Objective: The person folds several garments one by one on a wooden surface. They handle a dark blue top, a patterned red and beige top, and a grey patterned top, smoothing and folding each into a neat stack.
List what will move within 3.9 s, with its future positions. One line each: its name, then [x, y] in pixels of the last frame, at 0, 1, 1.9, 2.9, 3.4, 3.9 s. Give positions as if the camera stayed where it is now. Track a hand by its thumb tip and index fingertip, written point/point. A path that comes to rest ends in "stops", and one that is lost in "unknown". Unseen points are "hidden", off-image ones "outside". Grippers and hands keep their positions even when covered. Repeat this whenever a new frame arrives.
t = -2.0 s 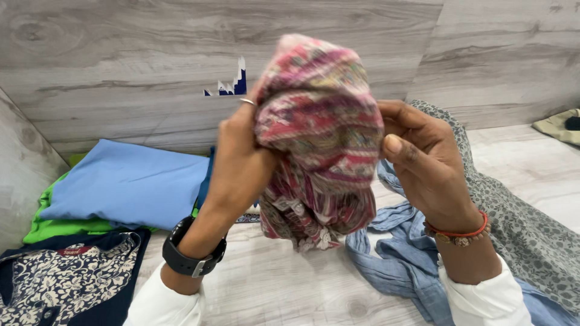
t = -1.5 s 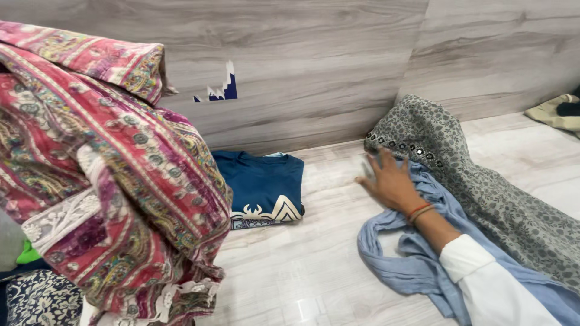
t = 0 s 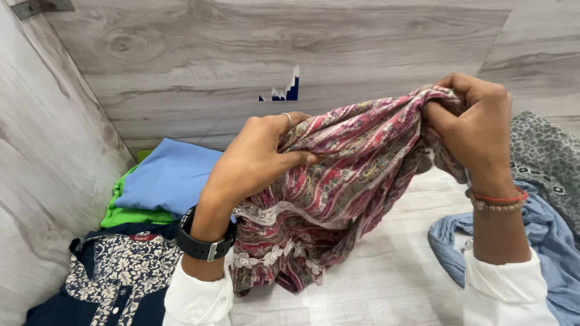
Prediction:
red and beige patterned top: [335, 186] [349, 242] [333, 232] [361, 226] [362, 235] [384, 228]
left hand: [315, 162]/[309, 124] [387, 224]/[384, 120] [308, 138]/[307, 141] [290, 166]/[276, 88] [356, 187]/[357, 155] [336, 191]/[337, 156]
right hand: [428, 101]/[423, 96] [363, 160]/[361, 154] [400, 129]/[398, 146] [382, 167]/[376, 161] [376, 196]/[361, 174] [456, 165]/[442, 142]

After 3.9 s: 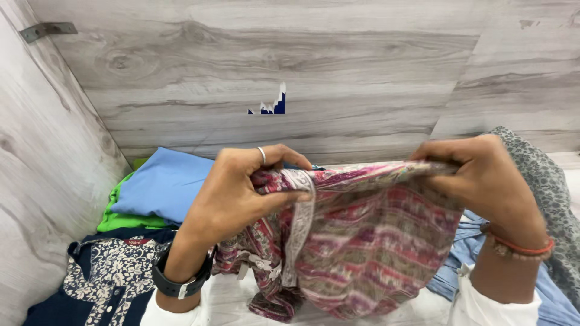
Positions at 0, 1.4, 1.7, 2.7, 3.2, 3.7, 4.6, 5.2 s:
red and beige patterned top: [353, 235] [328, 231] [304, 89] [299, 247] [297, 243] [305, 244] [309, 239] [309, 239]
left hand: [307, 200]/[309, 168] [193, 137]/[198, 120] [146, 98]/[146, 43] outside [280, 314]/[280, 268] [282, 317]/[280, 271] outside/[197, 323] outside
right hand: [421, 176]/[408, 156] [426, 169]/[409, 157] [438, 117]/[441, 96] [442, 325]/[426, 299] [379, 227]/[384, 204] [362, 245]/[367, 212] [375, 298]/[369, 270] [395, 324]/[395, 313]

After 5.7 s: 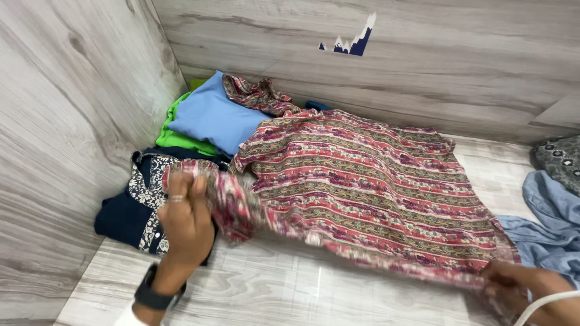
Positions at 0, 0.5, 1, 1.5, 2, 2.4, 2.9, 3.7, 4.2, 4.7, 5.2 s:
red and beige patterned top: [358, 195] [345, 171] [345, 178] [351, 213] [354, 209] [354, 205] [354, 205] [340, 183] [337, 187] stops
left hand: [200, 178]/[199, 176] [267, 223]/[241, 213] [224, 225]/[222, 215] [232, 237]/[227, 215] [311, 238]/[309, 194] [313, 236]/[309, 197] [313, 238]/[308, 195] [311, 236]/[310, 202] [313, 242]/[311, 201] [312, 241]/[310, 203] [316, 244]/[309, 196]
right hand: [492, 291]/[482, 276] [434, 243]/[438, 211] [473, 256]/[471, 245] [459, 294]/[452, 270] [391, 238]/[399, 199] [397, 236]/[401, 197] [351, 210]/[341, 166] [229, 130]/[229, 126] [258, 80]/[257, 74] [248, 136]/[247, 129] [289, 85]/[292, 77]

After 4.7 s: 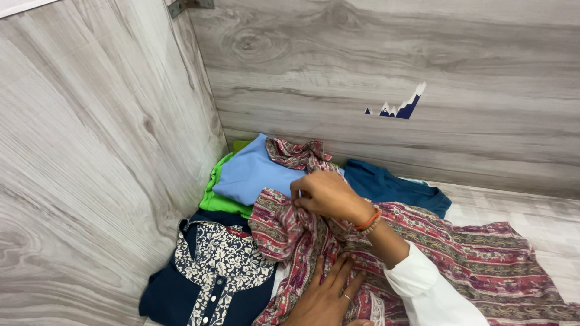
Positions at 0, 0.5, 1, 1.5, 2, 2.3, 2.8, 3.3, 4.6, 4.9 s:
red and beige patterned top: [385, 256] [387, 255] [382, 258] [387, 259] [384, 259] [385, 260] [389, 264] [402, 282] [401, 285] [411, 282]
left hand: [368, 321]/[358, 272] [372, 324]/[359, 266] [368, 325]/[356, 272] [368, 324]/[357, 270] [368, 325]/[356, 272] [367, 324]/[356, 271] [367, 322]/[355, 272] [360, 317]/[355, 282] [297, 313]/[308, 289] [299, 308]/[303, 296]
right hand: [298, 204]/[295, 196] [337, 154]/[340, 146] [309, 199]/[308, 191] [362, 121]/[365, 110] [334, 198]/[328, 189] [338, 149]/[335, 147] [383, 140]/[386, 135] [462, 208]/[460, 206] outside/[454, 314] [356, 295]/[359, 274]

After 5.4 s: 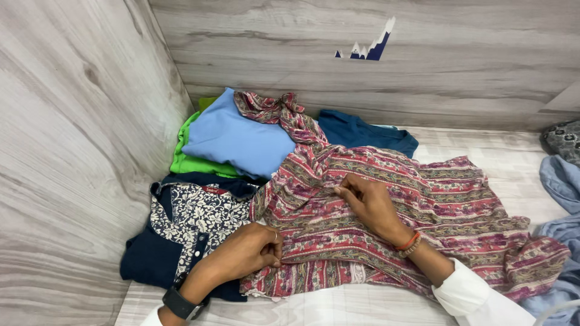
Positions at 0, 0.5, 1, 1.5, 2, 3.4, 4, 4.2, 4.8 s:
red and beige patterned top: [385, 225] [377, 226] [377, 218] [365, 220] [361, 225] [361, 225] [375, 227] [366, 223] [368, 222]
left hand: [278, 263]/[274, 257] [278, 226]/[271, 223] [367, 266]/[368, 214] [362, 265]/[357, 211] [359, 265]/[354, 212] [296, 166]/[277, 151] [288, 166]/[285, 161] [269, 166]/[271, 149] [292, 144]/[280, 124]
right hand: [337, 191]/[342, 194] [360, 216]/[362, 204] [423, 232]/[426, 212] [433, 225]/[439, 218] [429, 228]/[446, 199] [368, 179]/[368, 152] [314, 128]/[319, 126] [330, 111]/[332, 110] [322, 120]/[318, 113]

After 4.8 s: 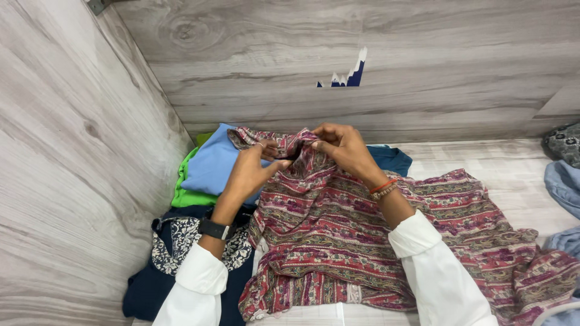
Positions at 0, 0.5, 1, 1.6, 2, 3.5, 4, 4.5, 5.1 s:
red and beige patterned top: [372, 240] [374, 243] [381, 243] [364, 238] [360, 239] [377, 255] [381, 253] [370, 248] [364, 252]
left hand: [288, 168]/[277, 150] [307, 181]/[299, 159] [287, 169]/[294, 168] [281, 170]/[287, 168] [279, 166]/[278, 155] [274, 218]/[262, 204] [263, 203]/[260, 216] [258, 206]/[250, 224] [277, 222]/[266, 198]
right hand: [314, 144]/[310, 137] [300, 173]/[299, 161] [342, 196]/[340, 173] [454, 183]/[446, 173] [465, 180]/[463, 173] [428, 243]/[434, 236] [294, 181]/[303, 181] [284, 168]/[291, 162] [300, 133]/[297, 129]

